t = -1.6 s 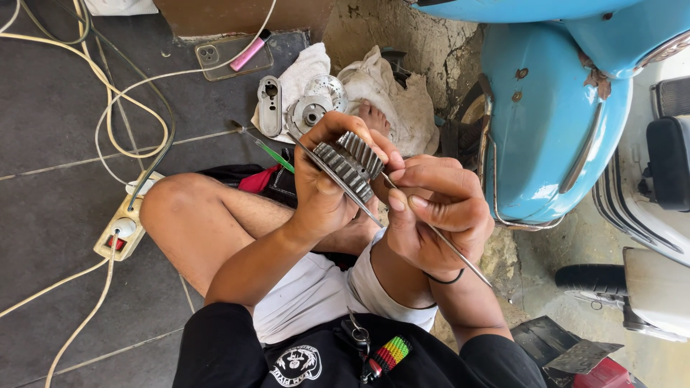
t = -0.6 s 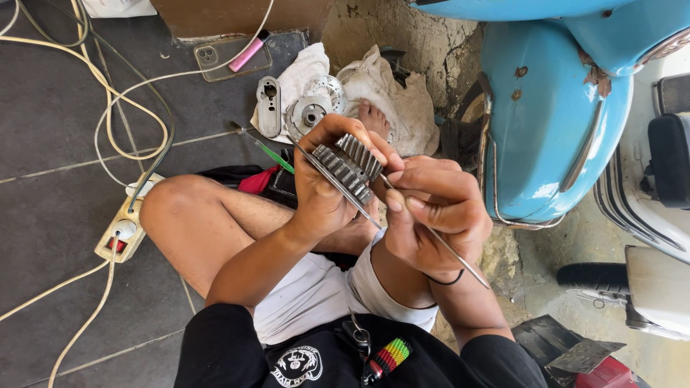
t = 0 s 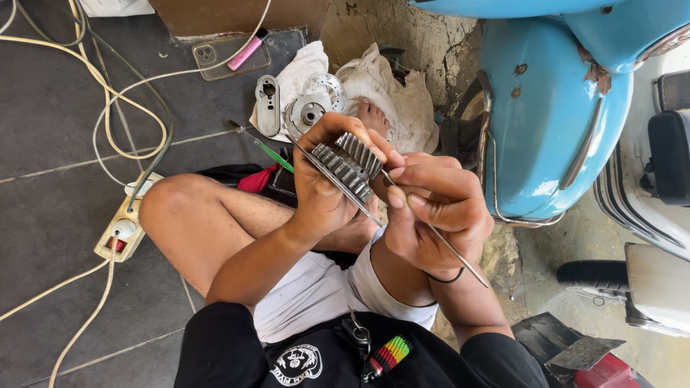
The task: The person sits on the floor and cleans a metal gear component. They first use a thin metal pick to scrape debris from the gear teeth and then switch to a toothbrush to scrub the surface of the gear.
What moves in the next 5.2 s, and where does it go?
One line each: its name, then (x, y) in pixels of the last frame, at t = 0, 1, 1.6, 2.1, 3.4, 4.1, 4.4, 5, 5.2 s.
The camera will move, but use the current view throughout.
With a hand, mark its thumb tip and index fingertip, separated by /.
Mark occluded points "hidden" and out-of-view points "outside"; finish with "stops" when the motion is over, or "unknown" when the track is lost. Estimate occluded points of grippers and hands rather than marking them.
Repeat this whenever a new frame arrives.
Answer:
metal gear with round backing plate: (343, 170) (343, 169) (343, 145) (346, 150) (355, 157) stops
thin metal pick: (436, 230) (437, 231) (449, 200) (454, 195) (471, 165) (465, 181) (467, 184) (461, 178) (467, 170)
left hand: (351, 175)/(360, 137) (331, 189)/(361, 136) (321, 147)/(365, 114) (349, 150)/(371, 120) (336, 140)/(382, 127) (335, 144)/(381, 126) (333, 144)/(379, 127) (333, 141)/(374, 121) (336, 137)/(377, 121)
right hand: (395, 190)/(431, 209) (393, 191)/(431, 208) (403, 180)/(426, 178) (402, 173)/(420, 172) (433, 162)/(429, 159) (419, 171)/(420, 175) (423, 169)/(424, 175) (424, 164)/(418, 168) (424, 160)/(419, 162)

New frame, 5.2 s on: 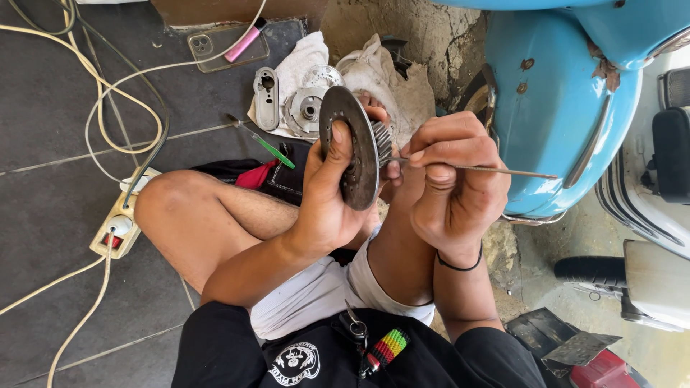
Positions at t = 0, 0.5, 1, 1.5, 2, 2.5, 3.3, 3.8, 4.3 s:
metal gear with round backing plate: (354, 148) (354, 146) (350, 151) (356, 153) (356, 152) (356, 159) (362, 166) stops
thin metal pick: (474, 168) (469, 173) (478, 179) (480, 180) (480, 183) (480, 195) (479, 209) (477, 210) (487, 208)
left hand: (336, 130)/(380, 114) (335, 128)/(379, 114) (331, 139)/(379, 114) (342, 143)/(385, 110) (338, 141)/(385, 117) (338, 158)/(382, 122) (351, 168)/(384, 126) (343, 169)/(384, 130) (345, 172)/(386, 132)
right hand: (430, 157)/(424, 158) (423, 155)/(417, 162) (447, 165)/(438, 165) (445, 159)/(440, 166) (439, 156)/(436, 165) (448, 174)/(441, 176) (437, 197)/(433, 188) (435, 185)/(435, 191) (448, 175)/(446, 184)

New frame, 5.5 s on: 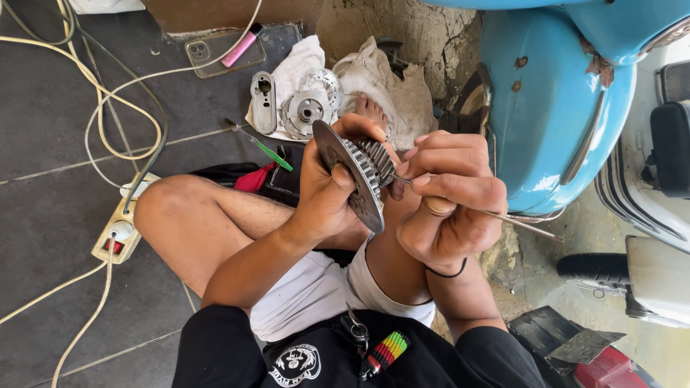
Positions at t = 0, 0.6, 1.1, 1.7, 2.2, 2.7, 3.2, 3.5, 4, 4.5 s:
left hand: (341, 180)/(375, 135) (339, 180)/(374, 136) (339, 183)/(376, 138) (350, 186)/(374, 135) stops
right hand: (434, 181)/(430, 187) (422, 199)/(420, 194) (431, 198)/(425, 190) (422, 182)/(422, 188) (437, 175)/(434, 181) (422, 194)/(424, 193) (424, 199)/(421, 194) (421, 201)/(417, 195) (418, 188)/(421, 194) (439, 177)/(431, 185)

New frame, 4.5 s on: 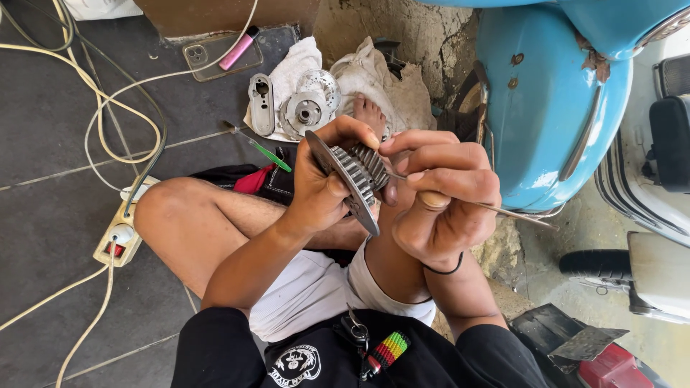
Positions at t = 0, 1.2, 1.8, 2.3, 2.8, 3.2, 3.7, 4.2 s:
metal gear with round backing plate: (349, 179) (355, 182) (355, 183) (355, 184) (356, 190) (357, 193) stops
thin metal pick: (471, 202) (468, 209) (473, 206) (471, 206) (474, 215) (481, 195) (472, 185) (482, 171)
left hand: (344, 189)/(372, 143) (353, 199)/(376, 148) (356, 204)/(374, 151) (362, 202)/(376, 150) (359, 209)/(377, 159) (359, 211)/(378, 164) (342, 210)/(380, 168) (345, 214)/(382, 172)
right hand: (430, 174)/(423, 183) (424, 188)/(418, 190) (428, 188)/(418, 193) (425, 186)/(415, 194) (427, 190)/(422, 202) (434, 189)/(426, 187) (435, 187)/(422, 186) (448, 178)/(435, 177)

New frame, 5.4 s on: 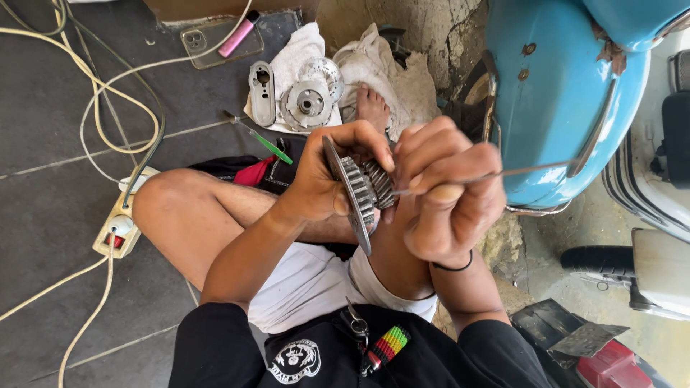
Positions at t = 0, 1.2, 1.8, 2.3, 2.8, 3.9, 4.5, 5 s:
metal gear with round backing plate: (358, 192) (356, 196) (358, 200) (358, 198) (357, 202) (359, 204) stops
thin metal pick: (484, 178) (513, 166) (483, 164) (482, 167) (474, 174) (477, 152) (467, 159) (460, 161)
left hand: (343, 208)/(383, 164) (339, 213)/(382, 172) (351, 220)/(385, 178) (343, 218)/(385, 178) (348, 218)/(384, 178) (365, 221)/(374, 171) (348, 224)/(375, 178) (363, 219)/(372, 178)
right hand: (441, 185)/(428, 182) (482, 178)/(461, 169) (443, 181)/(432, 175) (441, 184)/(429, 177) (426, 186)/(417, 189) (444, 167)/(426, 169) (430, 179)/(417, 179) (415, 181)/(406, 187)

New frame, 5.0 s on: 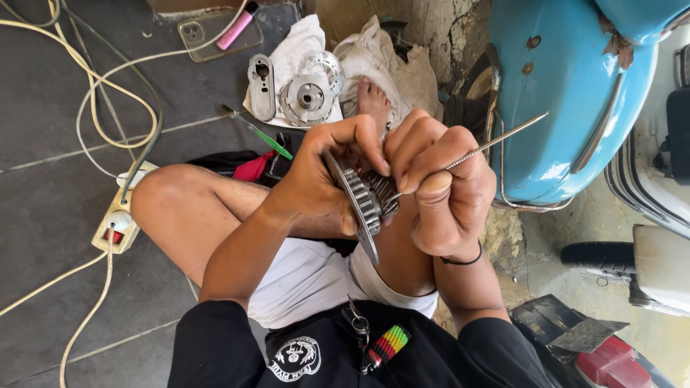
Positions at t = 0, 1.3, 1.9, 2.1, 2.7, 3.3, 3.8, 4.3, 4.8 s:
metal gear with round backing plate: (359, 203) (365, 186) (358, 172) (365, 167) (354, 155) (355, 155) (356, 160) stops
thin metal pick: (470, 155) (493, 141) (503, 140) (502, 140) (490, 153) (480, 171) (478, 181) (471, 178) (480, 172)
left hand: (366, 214)/(375, 172) (383, 203)/(386, 163) (351, 199)/(367, 132) (358, 188)/(389, 135) (331, 145)/(366, 125) (343, 137)/(365, 126) (341, 143)/(369, 128) (347, 146)/(369, 128) (348, 150)/(368, 129)
right hand: (422, 176)/(412, 182) (456, 148)/(439, 149) (470, 147)/(449, 145) (466, 149)/(447, 143) (447, 153)/(456, 147) (432, 166)/(448, 163) (431, 169)/(448, 169) (426, 172)/(438, 169) (430, 164)/(447, 165)

